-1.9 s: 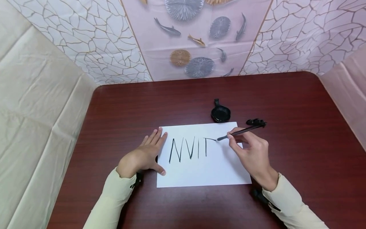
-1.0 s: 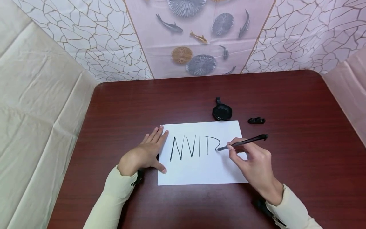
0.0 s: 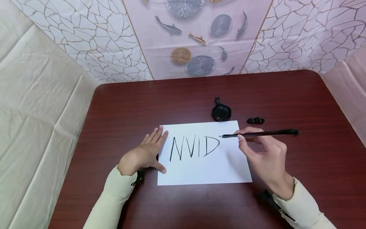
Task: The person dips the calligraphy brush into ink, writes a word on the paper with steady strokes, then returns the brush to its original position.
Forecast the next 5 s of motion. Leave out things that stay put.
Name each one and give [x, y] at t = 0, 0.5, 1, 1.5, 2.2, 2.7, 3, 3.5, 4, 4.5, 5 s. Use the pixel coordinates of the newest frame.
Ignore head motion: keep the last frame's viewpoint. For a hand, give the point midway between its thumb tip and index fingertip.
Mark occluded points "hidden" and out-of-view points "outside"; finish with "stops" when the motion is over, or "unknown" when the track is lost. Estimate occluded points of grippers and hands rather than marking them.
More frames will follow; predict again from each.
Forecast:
black calligraphy brush: [259, 134] [258, 129] [260, 128] [260, 127] [255, 127] [255, 120] [254, 119] [250, 129] [258, 127] [269, 123] [272, 121]
right hand: [242, 133] [244, 131] [245, 129] [244, 128] [243, 129] [245, 125] [244, 123] [242, 135] [247, 133] [254, 126] [257, 125]

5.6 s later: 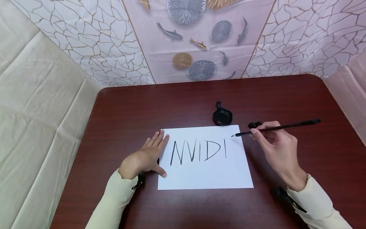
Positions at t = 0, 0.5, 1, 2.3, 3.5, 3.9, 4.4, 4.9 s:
black calligraphy brush: [276, 128] [271, 131] [270, 131] [266, 149] [260, 117] [255, 118] [273, 129] [273, 139]
right hand: [258, 130] [254, 132] [253, 132] [249, 150] [244, 117] [242, 118] [254, 127] [257, 137]

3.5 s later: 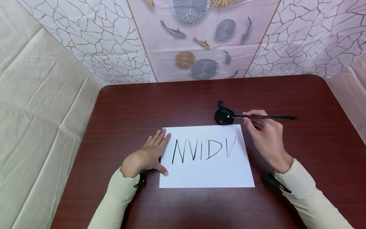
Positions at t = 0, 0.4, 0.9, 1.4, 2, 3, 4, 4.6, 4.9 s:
black calligraphy brush: [262, 117] [258, 118] [276, 129] [275, 139] [271, 148] [277, 137] [278, 141] [282, 144] [292, 139]
right hand: [247, 117] [245, 118] [257, 127] [259, 137] [255, 146] [260, 136] [263, 144] [267, 147] [271, 142]

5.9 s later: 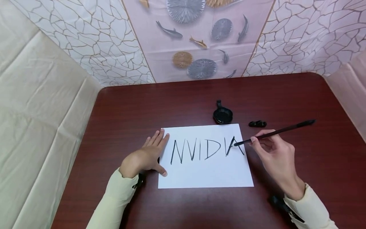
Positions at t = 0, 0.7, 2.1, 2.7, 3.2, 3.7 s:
black calligraphy brush: [273, 133] [280, 136] [288, 157] [263, 151] [260, 146] [256, 141]
right hand: [256, 138] [263, 139] [279, 143] [269, 146] [266, 143] unknown

